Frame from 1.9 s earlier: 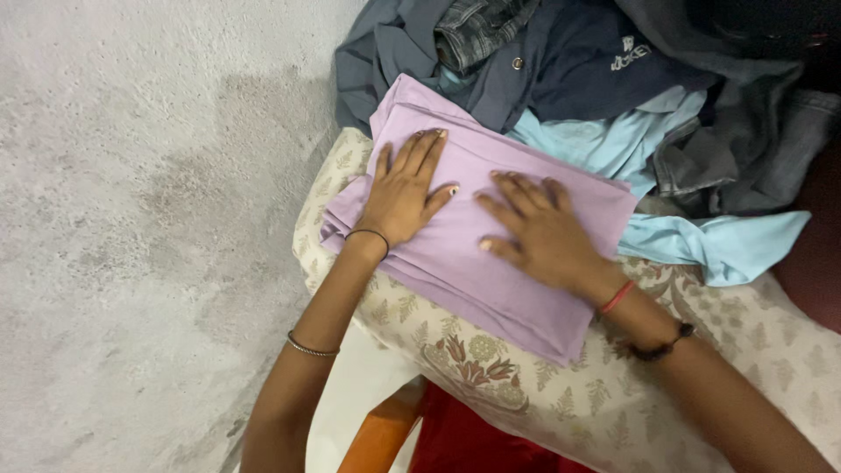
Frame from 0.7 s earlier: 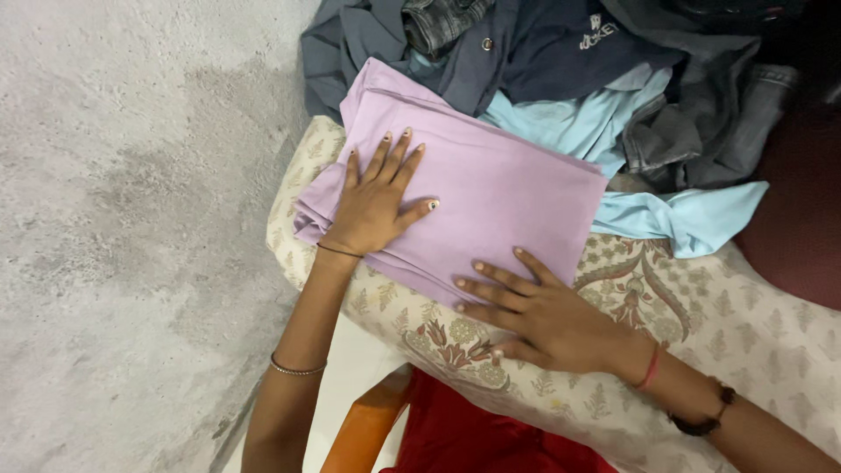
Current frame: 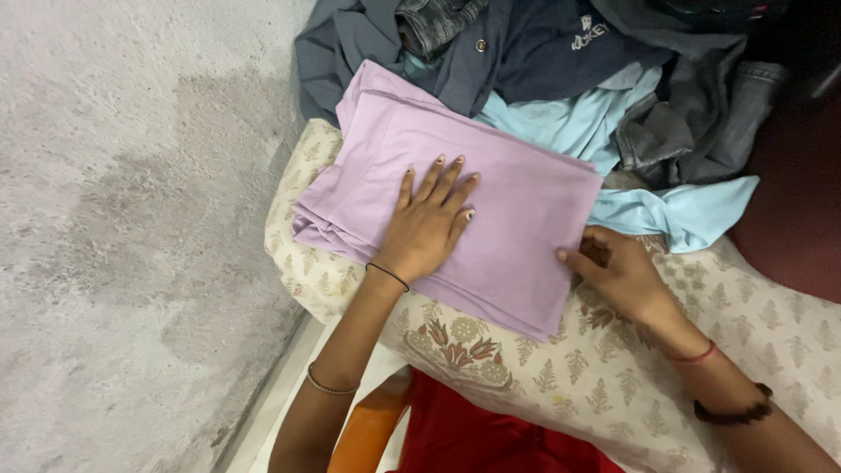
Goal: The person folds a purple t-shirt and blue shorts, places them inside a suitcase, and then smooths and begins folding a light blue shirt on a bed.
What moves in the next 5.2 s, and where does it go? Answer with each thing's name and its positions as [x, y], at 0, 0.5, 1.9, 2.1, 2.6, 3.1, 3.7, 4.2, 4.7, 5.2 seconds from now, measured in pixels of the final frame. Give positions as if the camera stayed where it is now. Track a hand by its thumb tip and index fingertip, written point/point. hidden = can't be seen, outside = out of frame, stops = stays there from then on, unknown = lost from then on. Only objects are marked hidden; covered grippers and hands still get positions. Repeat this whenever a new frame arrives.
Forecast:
purple t-shirt: [453, 200] [424, 193] [374, 168] [382, 171] [385, 180] [391, 186] [382, 180] [384, 176] [378, 177] [490, 236]
left hand: [468, 214]/[473, 177] [461, 218]/[458, 169] [438, 235]/[389, 172] [440, 241]/[390, 179] [384, 196]/[351, 163] [387, 195]/[338, 165] [388, 200]/[341, 171] [386, 204]/[355, 172] [385, 205]/[357, 174] [463, 173]/[443, 43]
right hand: [559, 255]/[562, 251] [513, 190]/[530, 155] [455, 132]/[459, 127] [468, 127]/[474, 126] [377, 102]/[380, 98] [360, 89]/[371, 84] [423, 125]/[412, 104] [451, 184]/[452, 194] [402, 171]/[413, 150] [502, 191]/[482, 172]

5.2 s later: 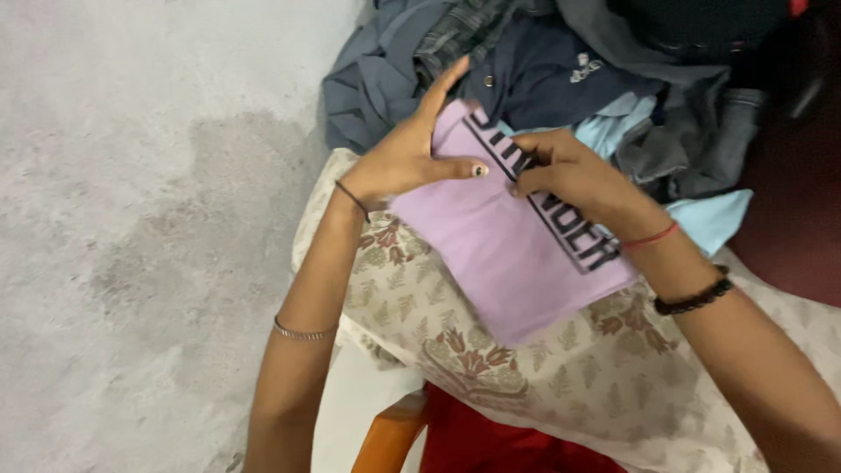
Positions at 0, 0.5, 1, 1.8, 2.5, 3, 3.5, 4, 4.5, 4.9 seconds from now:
purple t-shirt: [506, 230] [538, 198] [566, 203] [559, 225] [568, 222] [566, 222] [562, 222] [561, 222] [565, 224] [557, 223]
left hand: [481, 173]/[461, 64] [523, 137]/[523, 114] [497, 216]/[507, 206] [539, 270]/[531, 206] [487, 282]/[473, 274] [474, 284]/[475, 276] [456, 281]/[456, 277] [468, 288]/[461, 283] [448, 282]/[448, 267] [482, 275]/[522, 245]
right hand: [514, 191]/[495, 175] [595, 228]/[587, 209] [639, 227]/[610, 204] [550, 276]/[535, 223] [578, 277]/[568, 250] [582, 277]/[578, 256] [581, 279]/[574, 257] [577, 280]/[571, 257] [582, 301]/[574, 258] [617, 296]/[575, 259]

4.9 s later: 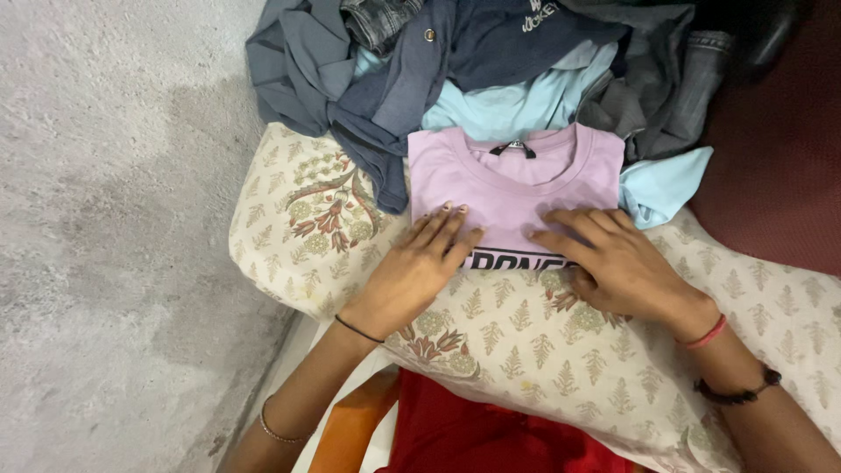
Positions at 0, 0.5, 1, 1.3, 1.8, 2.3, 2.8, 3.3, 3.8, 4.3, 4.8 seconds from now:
purple t-shirt: [513, 200] [504, 223] [507, 225] [511, 221] [509, 227] [518, 228] [599, 203] outside outside hidden outside
left hand: [437, 261]/[477, 226] [403, 282]/[434, 253] [415, 225]/[402, 227] [422, 229]/[401, 229] [419, 246]/[417, 249] [433, 228]/[409, 199] [472, 199]/[477, 145] outside outside unknown
right hand: [578, 272]/[533, 237] [571, 288]/[553, 261] [585, 239]/[602, 268] [602, 226]/[591, 238] [597, 225]/[578, 226] [596, 228]/[585, 214] [727, 199]/[707, 178] unknown

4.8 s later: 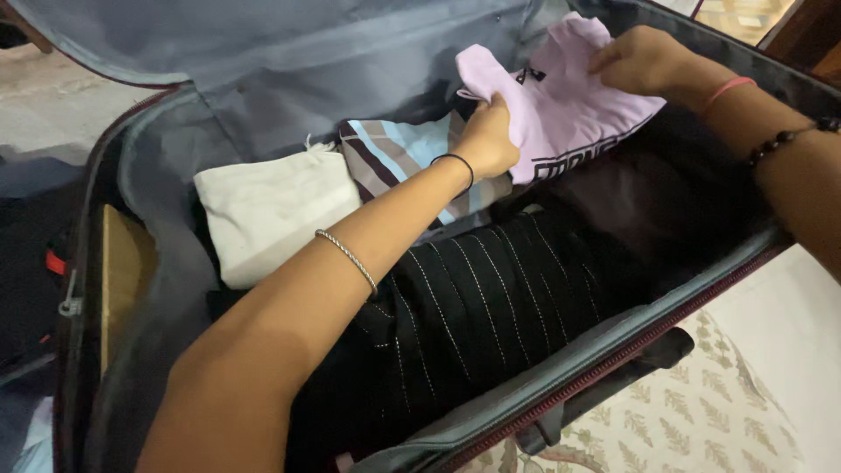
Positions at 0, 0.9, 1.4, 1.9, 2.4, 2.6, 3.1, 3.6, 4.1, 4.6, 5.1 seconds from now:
purple t-shirt: [562, 105] [492, 162] [492, 162] [492, 162] hidden hidden hidden hidden hidden hidden hidden
navy blue Jockey shorts: [20, 388] [20, 388] [20, 388] [20, 388] [20, 388] outside outside outside outside outside outside
left hand: [509, 147]/[493, 89] [480, 180]/[461, 98] [339, 271]/[288, 139] outside outside outside outside outside outside outside outside
right hand: [606, 80]/[598, 73] [487, 161]/[474, 98] [282, 321]/[235, 181] outside outside outside outside outside outside outside outside

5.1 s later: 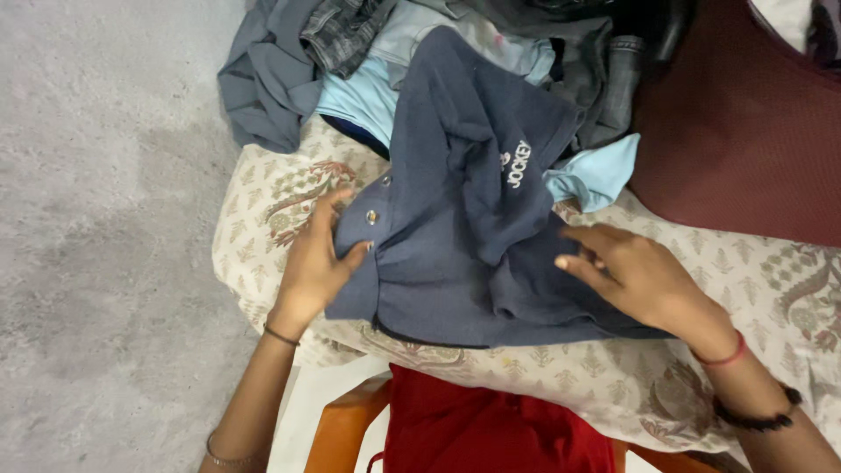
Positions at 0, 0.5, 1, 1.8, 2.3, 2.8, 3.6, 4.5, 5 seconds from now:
navy blue Jockey shorts: [480, 223] [472, 237] [476, 226] [467, 212] [455, 190] [468, 172] [474, 187] [471, 227] [480, 229]
left hand: [366, 247]/[343, 190] [378, 201]/[364, 175] [355, 184]/[342, 154] [315, 180]/[325, 145] [337, 200]/[322, 153] [376, 279]/[397, 243] [418, 326]/[431, 293] [361, 165]/[362, 145] [326, 150]/[322, 128]
right hand: [557, 266]/[565, 235] [512, 222]/[511, 205] [584, 155]/[577, 149] [564, 78]/[564, 79] [502, 127]/[498, 99] [515, 303]/[512, 284] [609, 321]/[610, 280] [642, 238]/[661, 231] [545, 71]/[551, 33]

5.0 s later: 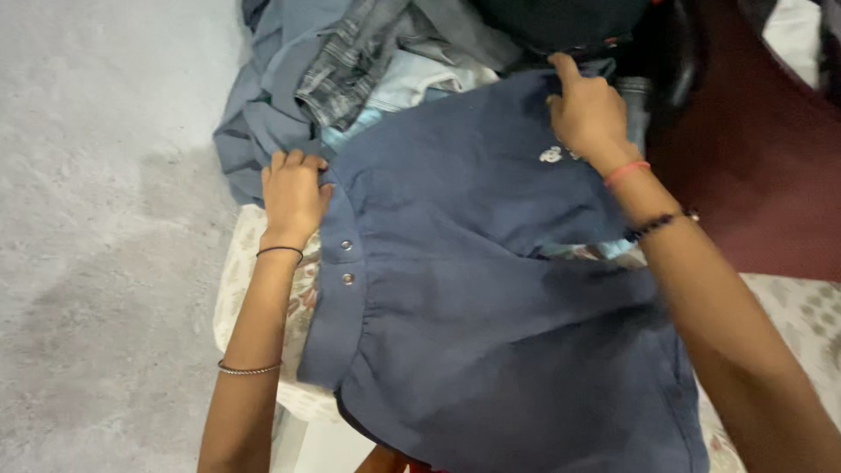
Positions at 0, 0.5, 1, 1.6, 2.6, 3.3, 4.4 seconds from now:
navy blue Jockey shorts: [493, 263] [482, 258] [470, 234] [461, 201] [442, 219] [451, 230] [453, 240]
left hand: [329, 190]/[323, 168] [317, 185]/[299, 173] [260, 176]/[281, 151] [293, 146]/[286, 132] [313, 263]/[273, 220] [312, 288]/[281, 255] [507, 212]/[502, 201]
right hand: [552, 99]/[555, 61] [532, 99]/[535, 60] [552, 29]/[560, 16] outside [448, 303]/[427, 265] [577, 272]/[575, 254] [680, 244]/[679, 229]

